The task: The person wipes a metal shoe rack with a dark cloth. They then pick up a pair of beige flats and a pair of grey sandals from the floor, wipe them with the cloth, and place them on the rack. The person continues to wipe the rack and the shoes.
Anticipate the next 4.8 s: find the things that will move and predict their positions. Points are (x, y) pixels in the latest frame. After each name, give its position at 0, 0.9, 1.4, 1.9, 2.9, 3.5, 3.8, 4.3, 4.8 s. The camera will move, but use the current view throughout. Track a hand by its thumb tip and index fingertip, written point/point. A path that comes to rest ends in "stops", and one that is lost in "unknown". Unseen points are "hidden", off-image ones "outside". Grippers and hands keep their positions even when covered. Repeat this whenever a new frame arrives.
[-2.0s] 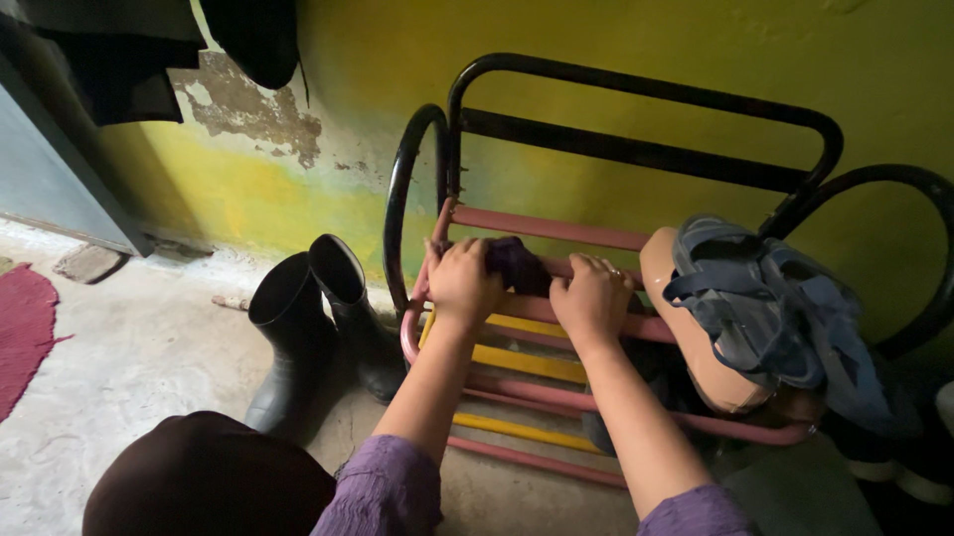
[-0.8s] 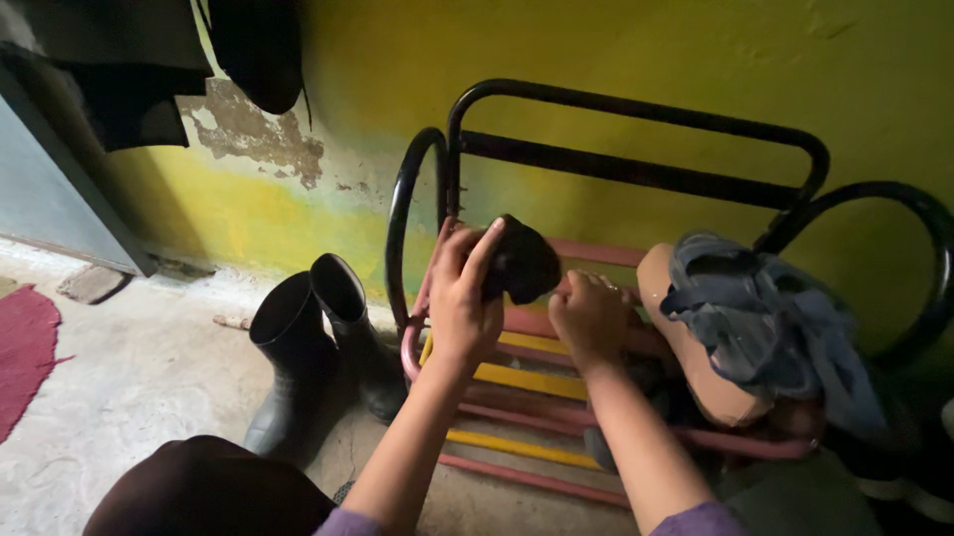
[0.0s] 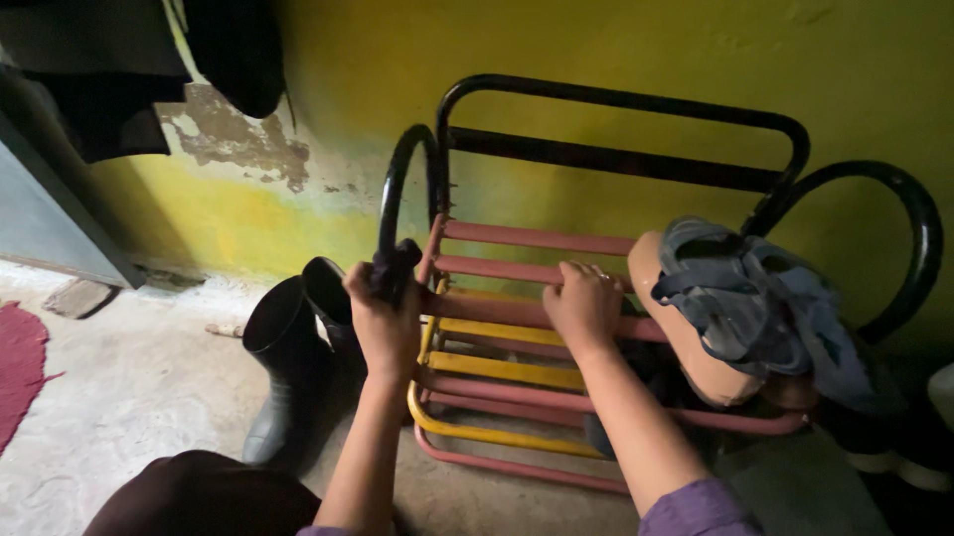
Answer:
dark cloth: (394, 271) (388, 234) (406, 292) (381, 324) (385, 319) (394, 298) (385, 323) (381, 298) (392, 221)
left hand: (410, 274)/(368, 262) (407, 236)/(368, 223) (399, 290)/(395, 279) (374, 322)/(386, 316) (375, 311)/(400, 317) (367, 293)/(387, 288) (385, 322)/(396, 314) (373, 298)/(380, 292) (365, 207)/(364, 189)

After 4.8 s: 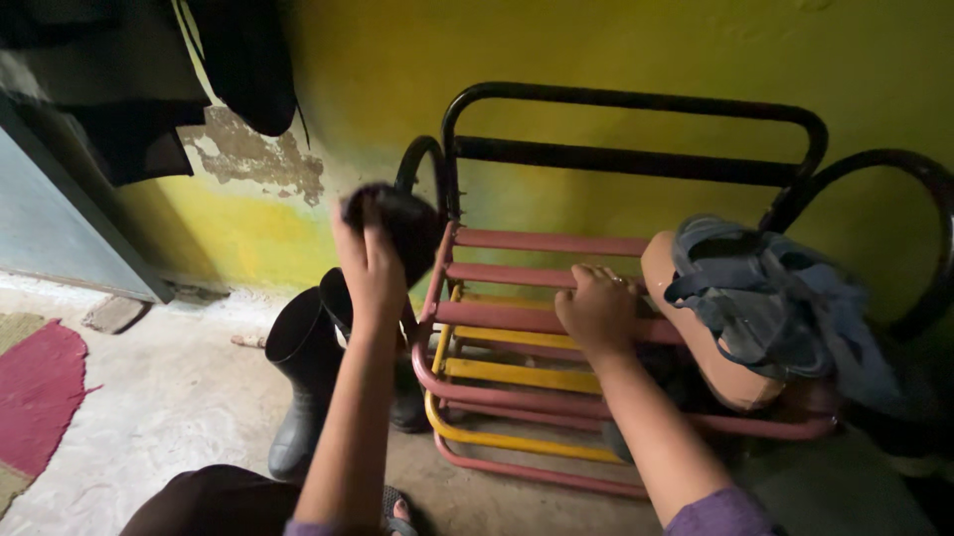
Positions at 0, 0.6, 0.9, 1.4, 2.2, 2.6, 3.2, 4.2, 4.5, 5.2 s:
dark cloth: (400, 226) (425, 232) (419, 257) (418, 277) (415, 286) (414, 289) (413, 289) (402, 290) (402, 288) (361, 284)
left hand: (372, 214)/(372, 197) (409, 216)/(384, 206) (397, 244)/(402, 236) (390, 267)/(413, 262) (385, 286)/(407, 278) (383, 284)/(406, 285) (380, 284)/(404, 277) (376, 289)/(389, 290) (369, 285)/(384, 296) (348, 285)/(361, 287)

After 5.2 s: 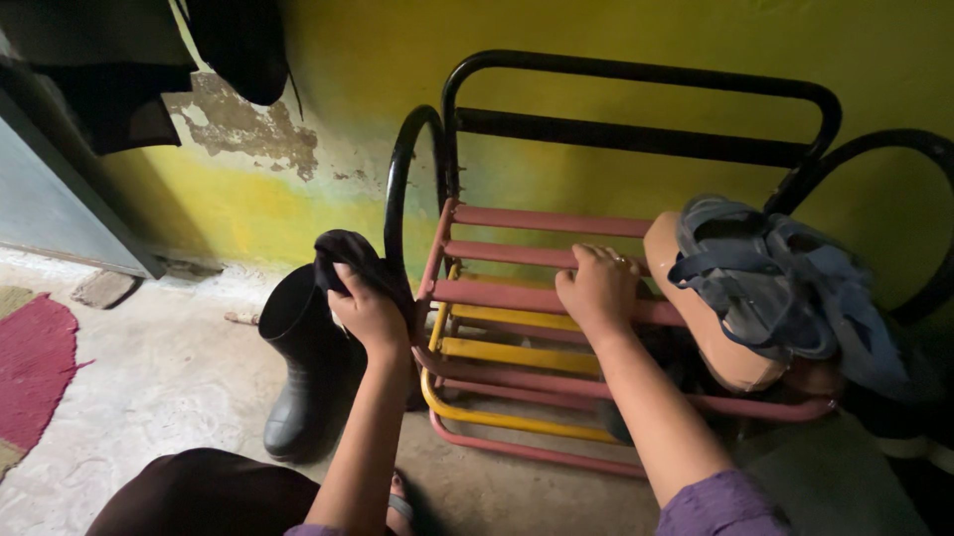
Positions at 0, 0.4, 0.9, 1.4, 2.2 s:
dark cloth: (355, 265) (459, 265) (523, 291) (554, 299) (501, 270)
left hand: (341, 266)/(354, 268) (443, 270)/(446, 254) (500, 325)/(498, 290) (531, 321)/(538, 303) (484, 300)/(481, 261)
right hand: (569, 270)/(576, 248) (567, 271)/(577, 249) (573, 270)/(578, 248) (571, 268)/(576, 250) (531, 293)/(534, 242)

